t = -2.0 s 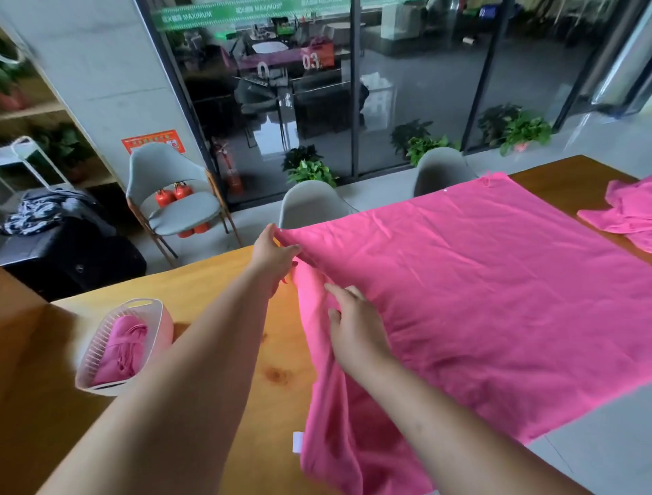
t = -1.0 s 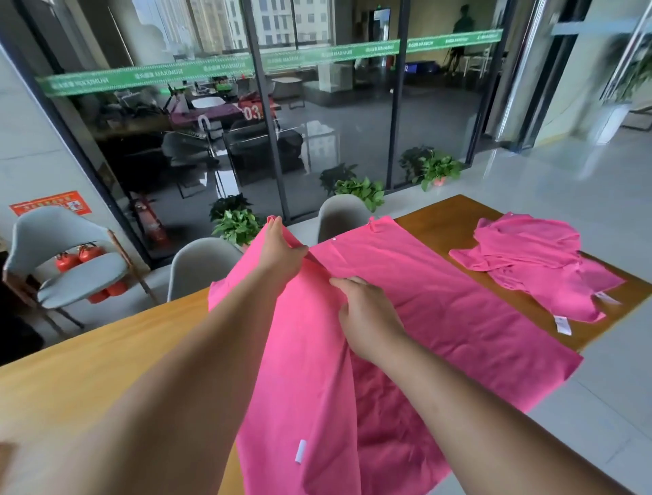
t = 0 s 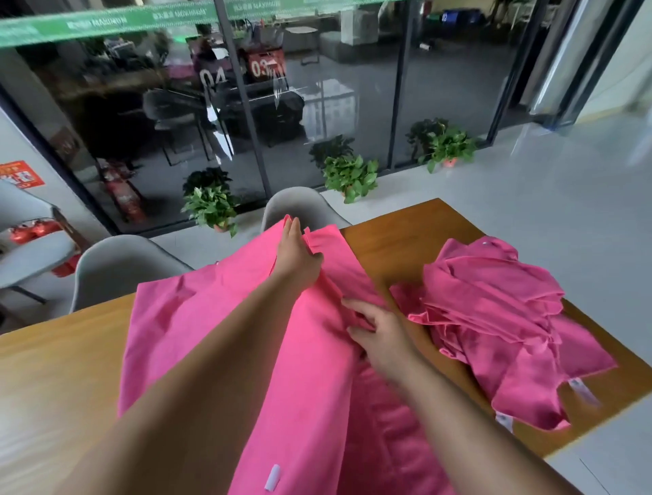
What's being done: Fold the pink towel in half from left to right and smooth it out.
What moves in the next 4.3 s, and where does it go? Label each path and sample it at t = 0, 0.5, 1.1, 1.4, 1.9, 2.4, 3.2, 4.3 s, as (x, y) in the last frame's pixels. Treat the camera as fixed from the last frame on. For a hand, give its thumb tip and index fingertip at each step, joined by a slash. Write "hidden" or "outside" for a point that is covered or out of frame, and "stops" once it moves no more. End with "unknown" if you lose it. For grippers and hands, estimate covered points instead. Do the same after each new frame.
pink towel: (301, 373) (288, 327) (291, 332) (308, 353) (299, 397) (294, 420) (311, 410) (314, 414)
left hand: (312, 253)/(290, 221) (372, 272)/(352, 248) (376, 288)/(364, 270) (386, 351)/(380, 338) (407, 438)/(407, 435) outside/(460, 469) outside outside
right hand: (352, 331)/(340, 301) (401, 322)/(394, 306) (409, 336)/(406, 321) (403, 354)/(407, 332) (403, 412)/(406, 393) (432, 461)/(441, 441) (441, 481)/(440, 444) (495, 483)/(491, 487)

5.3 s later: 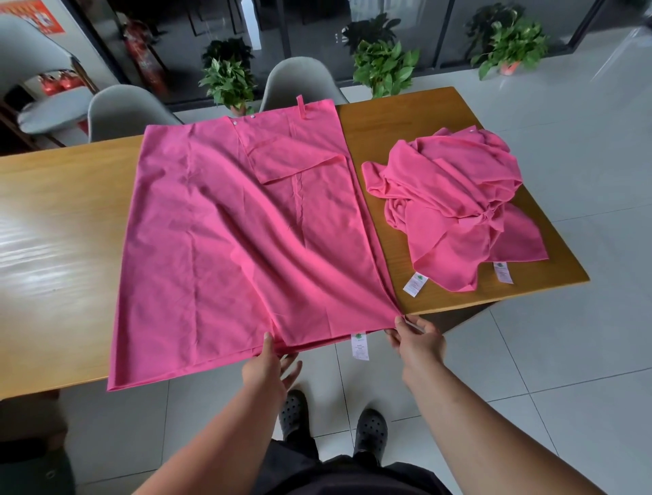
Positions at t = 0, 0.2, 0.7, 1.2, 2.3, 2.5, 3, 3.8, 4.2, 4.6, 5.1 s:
pink towel: (251, 235) (253, 232) (255, 232) (255, 230) (260, 232) (260, 231) (265, 235) (250, 236) (240, 244) (232, 244) (230, 246)
left hand: (275, 334)/(286, 346) (275, 338)/(278, 347) (279, 342)/(283, 354) (246, 353)/(253, 357) (258, 354)/(257, 351) (251, 340)/(255, 343) (267, 365)/(264, 365) (162, 367)/(173, 374) (162, 376)/(164, 383) (104, 398)/(118, 401) (109, 395)/(118, 405)
right hand: (398, 319)/(404, 317) (397, 320)/(403, 318) (398, 321)/(402, 319) (404, 318)/(407, 318) (396, 324)/(396, 325) (402, 309)/(397, 317) (405, 325)/(400, 334) (260, 357)/(252, 367) (257, 363)/(252, 363) (258, 358)/(260, 357) (251, 362)/(255, 366)

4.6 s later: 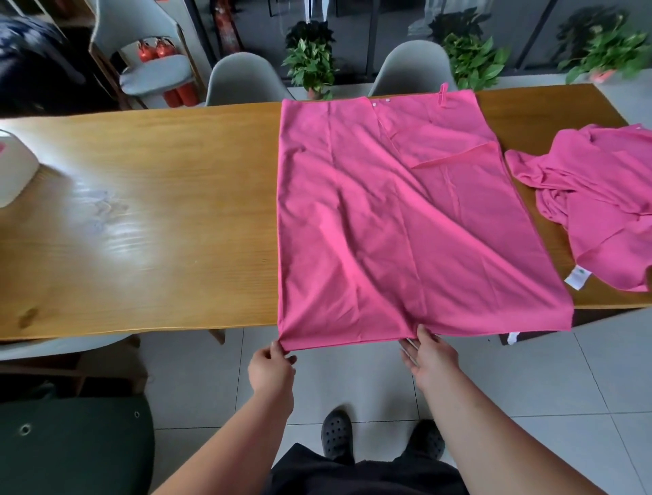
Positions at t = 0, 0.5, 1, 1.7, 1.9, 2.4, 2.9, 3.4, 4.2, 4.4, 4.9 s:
pink towel: (405, 212) (406, 214) (404, 216) (398, 220) (396, 224) (397, 222) (405, 211) (405, 211) (386, 182) (393, 174) (390, 154)
left hand: (272, 343)/(280, 348) (278, 341)/(284, 351) (276, 328)/(281, 339) (263, 339)/(268, 346) (252, 342)/(263, 349) (302, 348)/(305, 352) (347, 351)/(350, 348) (378, 274)/(373, 264) (391, 181)/(389, 167) (400, 166)/(399, 152) (414, 106)/(412, 97)
right hand: (417, 327)/(414, 327) (412, 330)/(411, 336) (421, 324)/(420, 328) (428, 334)/(427, 338) (419, 339)/(422, 344) (442, 335)/(440, 336) (473, 335)/(467, 340) (438, 271)/(443, 256) (431, 178)/(426, 157) (430, 181)/(423, 165) (456, 108)/(460, 111)

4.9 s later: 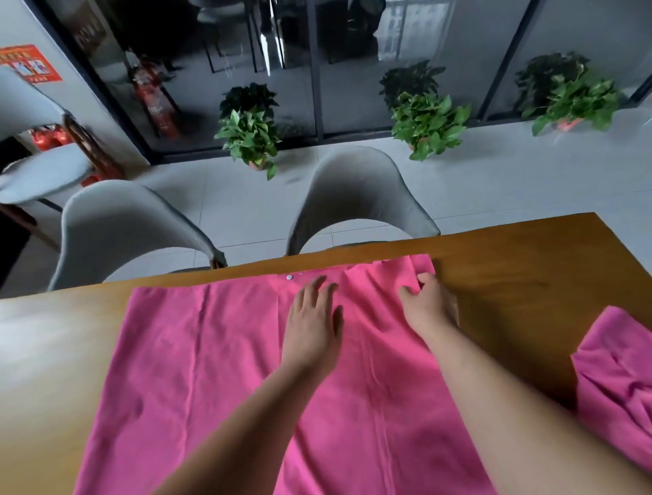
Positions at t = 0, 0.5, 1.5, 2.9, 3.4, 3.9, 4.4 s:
pink towel: (290, 434) (313, 389) (320, 375) (290, 412) (292, 402) (272, 386) (269, 389)
left hand: (335, 306)/(333, 284) (383, 268)/(380, 264) (383, 280)/(369, 253) (246, 326)/(231, 293) (196, 305)/(173, 287) (151, 290)/(143, 295) (148, 278)/(137, 298)
right hand: (406, 285)/(412, 284) (410, 280)/(423, 279) (427, 257)/(431, 258) (292, 309)/(306, 272) (266, 299)/(278, 272) (237, 278)/(242, 277) (241, 272)/(245, 272)

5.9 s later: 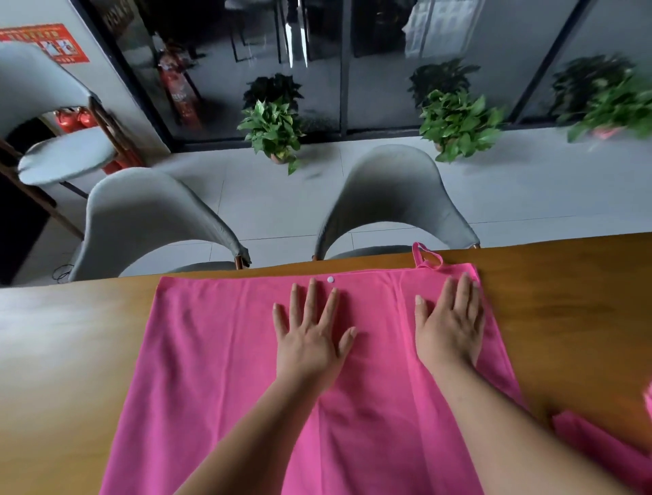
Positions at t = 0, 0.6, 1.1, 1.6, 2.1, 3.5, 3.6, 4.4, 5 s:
pink towel: (326, 424) (328, 434) (311, 419) (308, 427) (304, 448) outside outside stops
left hand: (353, 327)/(333, 287) (270, 347)/(243, 312) (215, 342)/(182, 312) (183, 361)/(140, 333) (195, 434)/(163, 392) outside outside outside outside
right hand: (424, 295)/(457, 278) (418, 334)/(447, 302) (387, 315)/(416, 284) (393, 332)/(420, 300) (384, 396)/(416, 357) outside outside outside outside

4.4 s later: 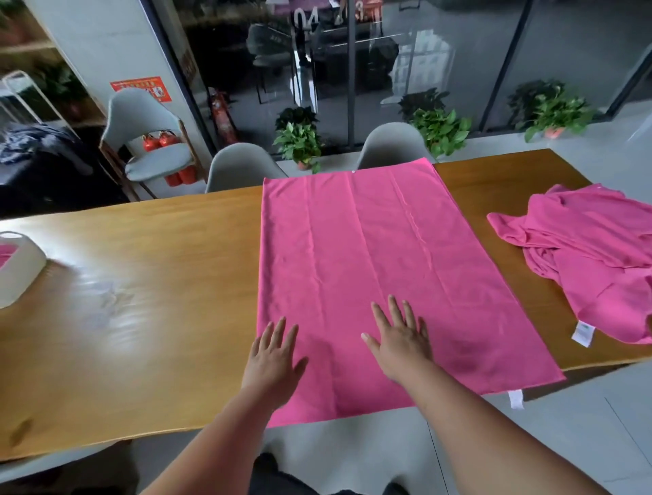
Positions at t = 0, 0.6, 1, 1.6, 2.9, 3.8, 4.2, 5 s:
pink towel: (379, 281) (379, 281) (379, 281) (379, 281) (357, 281) (346, 285) (317, 287) (350, 276)
left hand: (306, 353)/(293, 319) (243, 313)/(247, 281) (260, 269)/(266, 243) (277, 233)/(273, 212) (249, 241)/(250, 237) (235, 240)/(236, 225) (209, 229)/(209, 215) (278, 181)/(275, 173)
right hand: (364, 330)/(376, 299) (265, 315)/(291, 291) (247, 293)/(270, 271) (233, 296)/(264, 276) (239, 321)/(236, 294) (237, 302)/(232, 276) (208, 305)/(201, 280) (300, 262)/(297, 234)

